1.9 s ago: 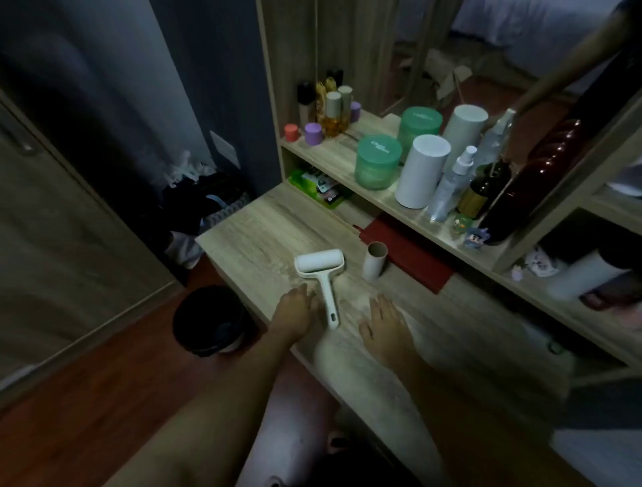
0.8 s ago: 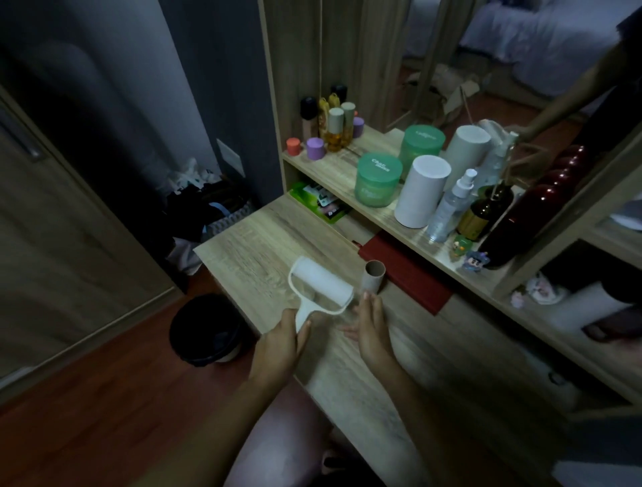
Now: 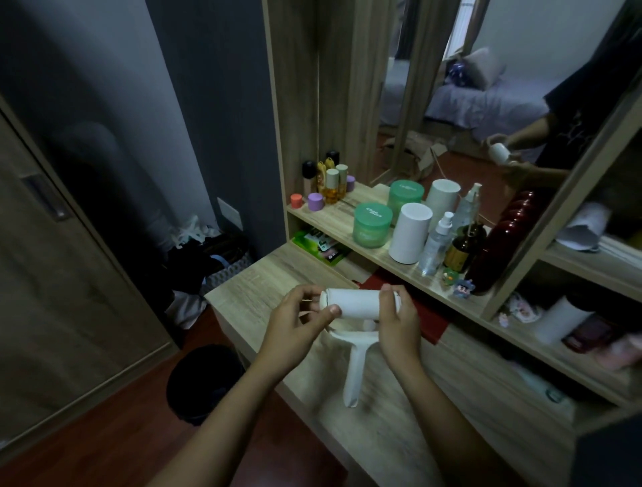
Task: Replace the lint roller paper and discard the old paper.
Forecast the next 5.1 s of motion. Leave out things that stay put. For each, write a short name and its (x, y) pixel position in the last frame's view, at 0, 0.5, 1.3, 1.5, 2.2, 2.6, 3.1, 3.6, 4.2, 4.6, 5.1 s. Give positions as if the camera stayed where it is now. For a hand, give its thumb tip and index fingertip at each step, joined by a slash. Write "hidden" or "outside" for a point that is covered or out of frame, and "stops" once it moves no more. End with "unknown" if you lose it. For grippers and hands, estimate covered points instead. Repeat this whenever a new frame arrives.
white lint roller handle: (359, 344) (343, 344) (340, 368) (342, 373) (382, 384) (393, 386) (409, 402) stops
white lint paper roll: (356, 303) (344, 297) (332, 317) (330, 325) (364, 348) (361, 349) (352, 345) (345, 352) (344, 353) (334, 361) (340, 350)
round white end cap: hidden hidden hidden hidden hidden hidden (368, 337) (364, 345) (367, 347) (369, 354) (370, 355)
left hand: (337, 308)/(328, 294) (318, 296)/(314, 276) (321, 310)/(308, 296) (317, 317)/(306, 308) (349, 341)/(339, 342) (344, 344)/(339, 344) (333, 347)/(343, 349) (330, 351)/(335, 353) (328, 349)/(320, 350) (320, 355)/(308, 358) (327, 346)/(316, 345)
right hand: (386, 291)/(376, 293) (372, 286)/(367, 287) (370, 307)/(356, 305) (368, 313)/(358, 316) (394, 335)/(383, 330) (390, 335)/(378, 335) (398, 359)/(392, 359) (392, 358)/(394, 364) (367, 351)/(364, 338) (372, 352)/(369, 343) (388, 334)/(386, 340)

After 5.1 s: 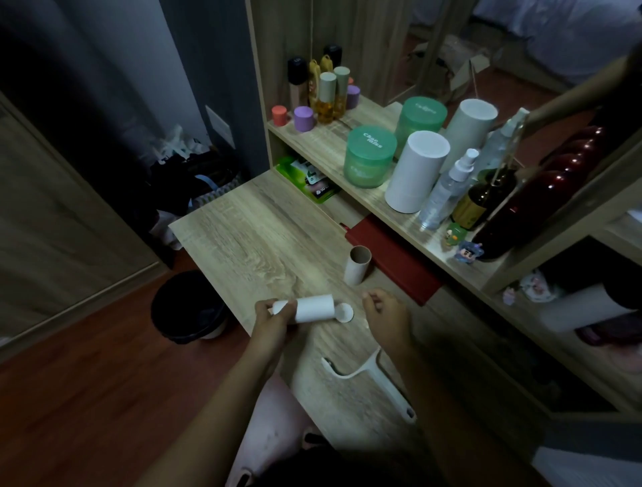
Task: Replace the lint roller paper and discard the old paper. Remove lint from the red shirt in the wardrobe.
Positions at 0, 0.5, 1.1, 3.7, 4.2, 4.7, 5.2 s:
white lint paper roll: (308, 308) (356, 290) (369, 300) (202, 317) stops
round white end cap: hidden (325, 290) (315, 310) hidden hidden (317, 330) (317, 330)
left hand: (293, 301)/(282, 298) (326, 284)/(333, 279) (328, 317)/(317, 304) unknown
right hand: (368, 294)/(364, 299) (362, 287)/(364, 280) (375, 304)/(385, 289) (162, 281)/(182, 272) (103, 214)/(126, 205) (225, 232)/(248, 211) (360, 284)/(380, 247)

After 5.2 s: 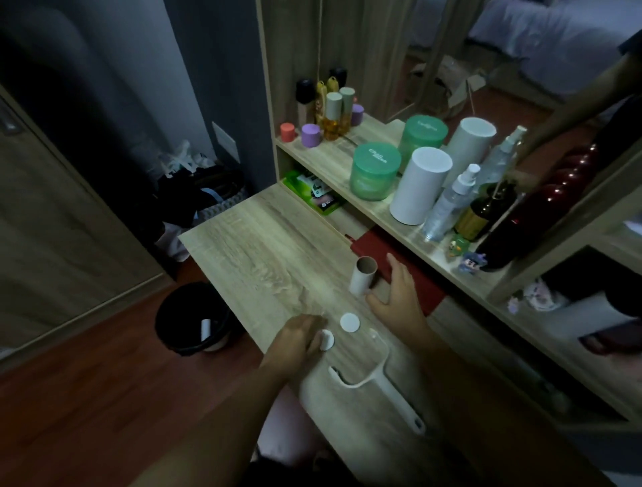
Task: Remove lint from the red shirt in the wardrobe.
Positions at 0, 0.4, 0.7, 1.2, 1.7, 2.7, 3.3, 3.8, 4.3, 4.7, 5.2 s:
white lint paper roll: (362, 276) (363, 274) (362, 277) (360, 295) (360, 297) (332, 289) (301, 286) (308, 288) (311, 284) (316, 271) (324, 279)
round white end cap: (349, 322) (349, 322) (349, 322) (349, 322) (349, 322) (347, 324) (345, 282) (341, 285) (338, 271) (336, 259) (344, 268)
round white end cap: (325, 339) (328, 341) (319, 321) (337, 292) (336, 296) (304, 291) (267, 286) (275, 288) hidden hidden hidden
left hand: (326, 332)/(322, 319) (329, 345)/(331, 333) (326, 321)/(316, 303) (345, 296)/(338, 276) (346, 303)/(337, 279) (316, 295)/(303, 278) (269, 287)/(279, 294) (278, 288)/(287, 284) (284, 282)/(296, 285) (293, 271)/(298, 279) (299, 278)/(305, 287)
right hand: (367, 294)/(386, 258) (352, 286)/(366, 266) (355, 289)/(361, 268) (355, 310)/(350, 282) (350, 312)/(351, 286) (345, 330)/(340, 311) (343, 292)/(343, 266) (338, 296)/(338, 269) (334, 282)/(332, 261) (356, 278)/(365, 253) (368, 362)/(391, 363)

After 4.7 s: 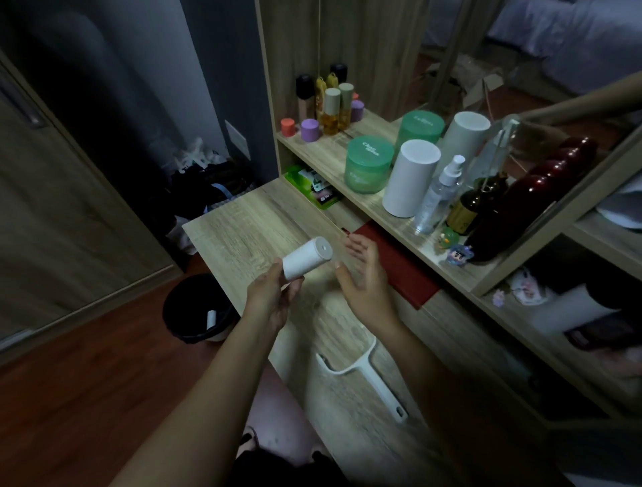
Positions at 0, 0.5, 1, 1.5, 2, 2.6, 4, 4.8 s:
white lint roller handle: (364, 365) (368, 360) (369, 306) (356, 307) (345, 304) (342, 299) (344, 304) (338, 296)
white lint paper roll: (305, 259) (313, 268) (308, 291) (315, 302) (308, 294) (311, 278) (319, 280) (316, 266)
round white end cap: (323, 248) (331, 257) (327, 299) (322, 332) hidden hidden hidden hidden
left hand: (281, 258)/(287, 266) (288, 265)/(294, 275) (288, 274)/(292, 274) (304, 281)/(313, 272) (329, 279)/(310, 266) (335, 285)/(305, 258) (336, 289)/(311, 266) (329, 266)/(311, 232)
right hand: (339, 265)/(349, 241) (355, 352)/(378, 354) (368, 279)/(371, 305) (352, 278)/(362, 303) (345, 277)/(349, 301) (348, 271)/(350, 292) (349, 276)/(351, 304) (332, 303)/(326, 290)

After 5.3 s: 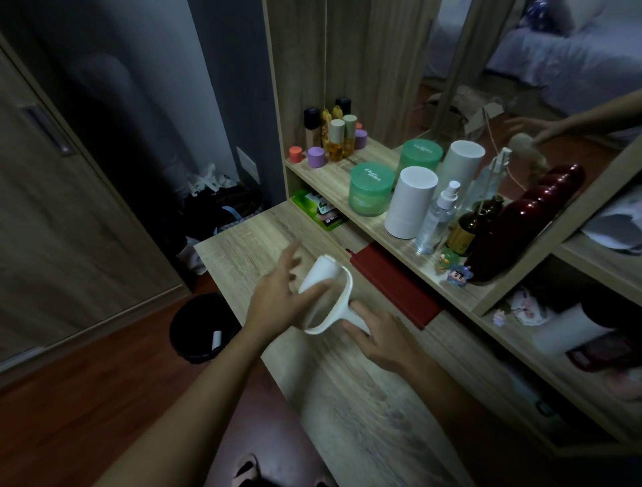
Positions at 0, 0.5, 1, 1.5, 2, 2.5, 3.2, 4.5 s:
white lint roller handle: (343, 311) (355, 304) (300, 289) (107, 237) (52, 169) (91, 127) (0, 114) outside
white lint paper roll: (318, 281) (326, 281) (269, 267) (76, 222) (30, 149) (80, 110) outside outside
wooden sliding wardrobe door: (62, 226) (62, 226) (62, 226) (62, 226) (62, 226) outside outside outside
left hand: (322, 274)/(299, 236) (293, 284)/(288, 262) (235, 275)/(237, 265) outside/(6, 218) outside (40, 137)/(44, 136) outside outside
right hand: (342, 321)/(342, 311) (350, 311)/(347, 297) (293, 297)/(298, 297) (92, 243)/(105, 240) (39, 175)/(54, 178) (83, 129)/(89, 137) outside outside

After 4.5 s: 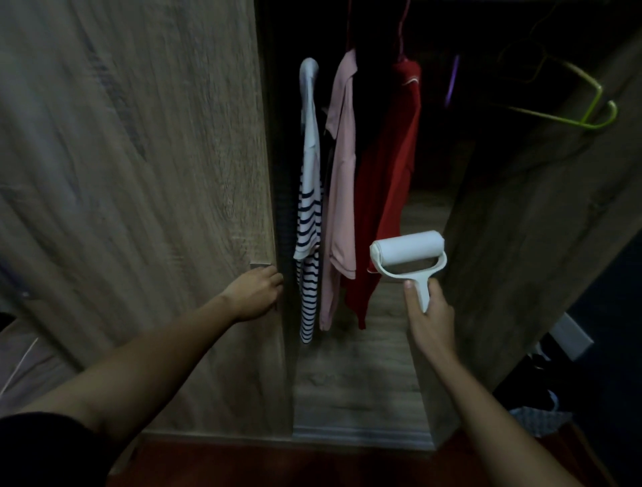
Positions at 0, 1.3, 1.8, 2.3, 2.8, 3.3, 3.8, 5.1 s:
white lint roller handle: (420, 278) (385, 220) (327, 199) (325, 174) (335, 165) (339, 190) (325, 283) (344, 183)
white lint paper roll: (408, 248) (362, 198) (301, 179) (304, 149) (316, 144) (324, 174) (312, 276) (323, 168)
wooden sliding wardrobe door: (155, 221) (130, 147) stops
red polo shirt: (386, 186) (377, 184) (357, 162) (343, 160) (352, 159) (345, 154) (337, 153) (337, 148)
left hand: (277, 296)/(275, 290) (250, 157)/(234, 173) (248, 146)/(233, 170) (244, 145)/(226, 170) (244, 146)/(227, 172) (244, 144)/(232, 167) (244, 148)/(230, 171) (244, 147)/(229, 174)
right hand: (411, 282)/(412, 294) (381, 232)/(374, 230) (326, 198)/(321, 209) (320, 182)/(320, 193) (333, 164)/(332, 179) (339, 194)/(336, 208) (322, 275)/(324, 282) (344, 190)/(346, 198)

